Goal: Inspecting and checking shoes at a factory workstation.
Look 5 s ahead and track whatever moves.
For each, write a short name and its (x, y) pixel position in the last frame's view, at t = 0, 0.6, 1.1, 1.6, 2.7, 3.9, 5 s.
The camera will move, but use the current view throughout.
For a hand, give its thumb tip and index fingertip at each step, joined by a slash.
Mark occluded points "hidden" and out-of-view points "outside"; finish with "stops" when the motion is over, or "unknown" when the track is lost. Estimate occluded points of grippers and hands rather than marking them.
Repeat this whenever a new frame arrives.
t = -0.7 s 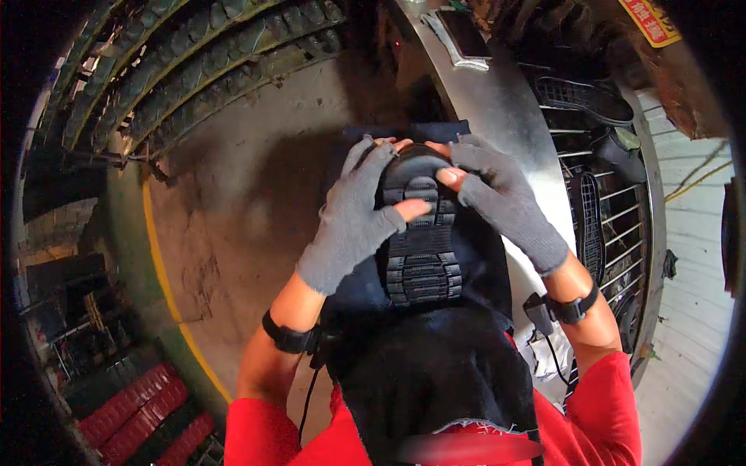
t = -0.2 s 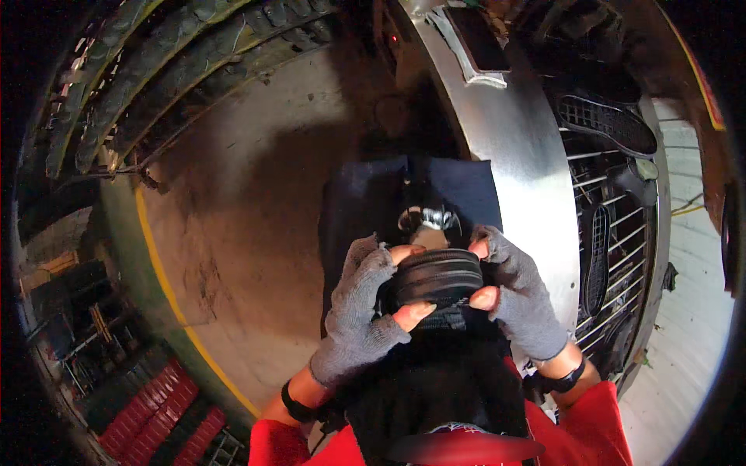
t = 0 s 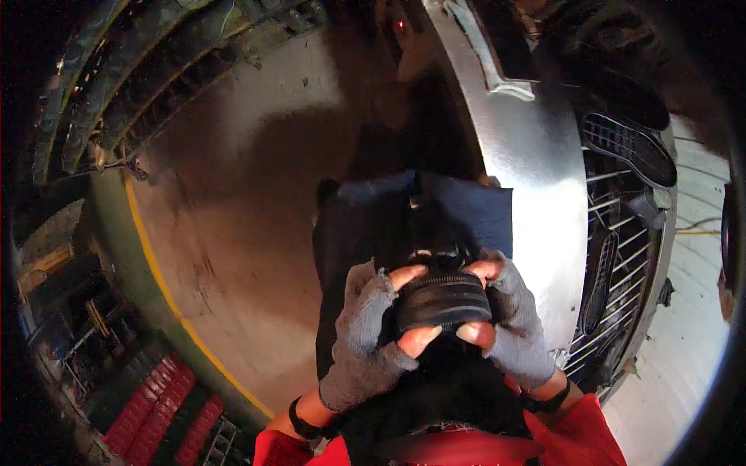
black leather shoe with treaded sole: (441, 301) (433, 266) (554, 459) (622, 355) (612, 364) stops
black rubber sole: (599, 280) (599, 280) (599, 280) (599, 280) (429, 277) (454, 375) (432, 357)
glossy black shoe upper on a last: (647, 212) (647, 212) (647, 212) (647, 212) (647, 212) (533, 278) (457, 287)
left hand: (436, 326)/(414, 270) (427, 329)/(398, 221) (514, 451)/(580, 440) (400, 331)/(411, 303) (430, 294)/(431, 272) (537, 302)/(528, 215) (378, 287)/(490, 195)
right hand: (456, 331)/(464, 280) (448, 318)/(440, 217) (593, 346)/(566, 311) (616, 349)/(619, 349) (593, 239)/(605, 230) (566, 374)/(551, 313) (524, 311)/(467, 295)

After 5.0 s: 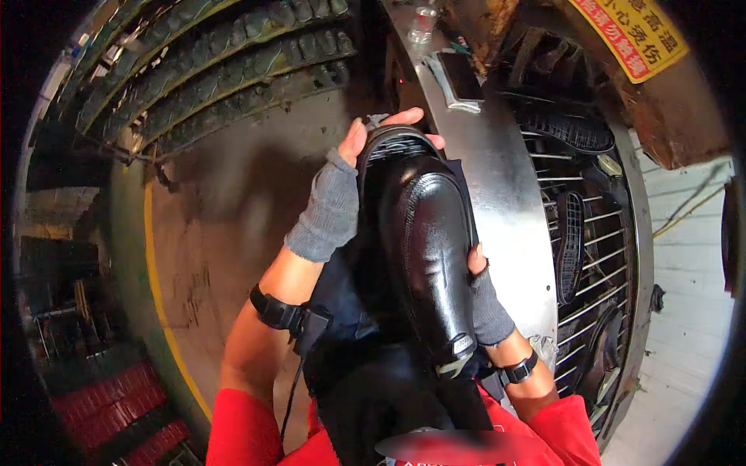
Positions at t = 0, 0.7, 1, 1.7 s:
black rubber sole: (390, 221) (406, 235) (378, 220) (396, 255)
glossy black shoe upper on a last: (429, 262) (426, 266) (381, 252) (366, 288)
left hand: (355, 115)/(416, 113) (365, 139)/(423, 138) (380, 271)/(350, 138) (320, 264)/(360, 188)
right hand: (476, 235)/(430, 238) (477, 243)/(426, 253) (432, 244)/(407, 271) (458, 293)/(448, 251)

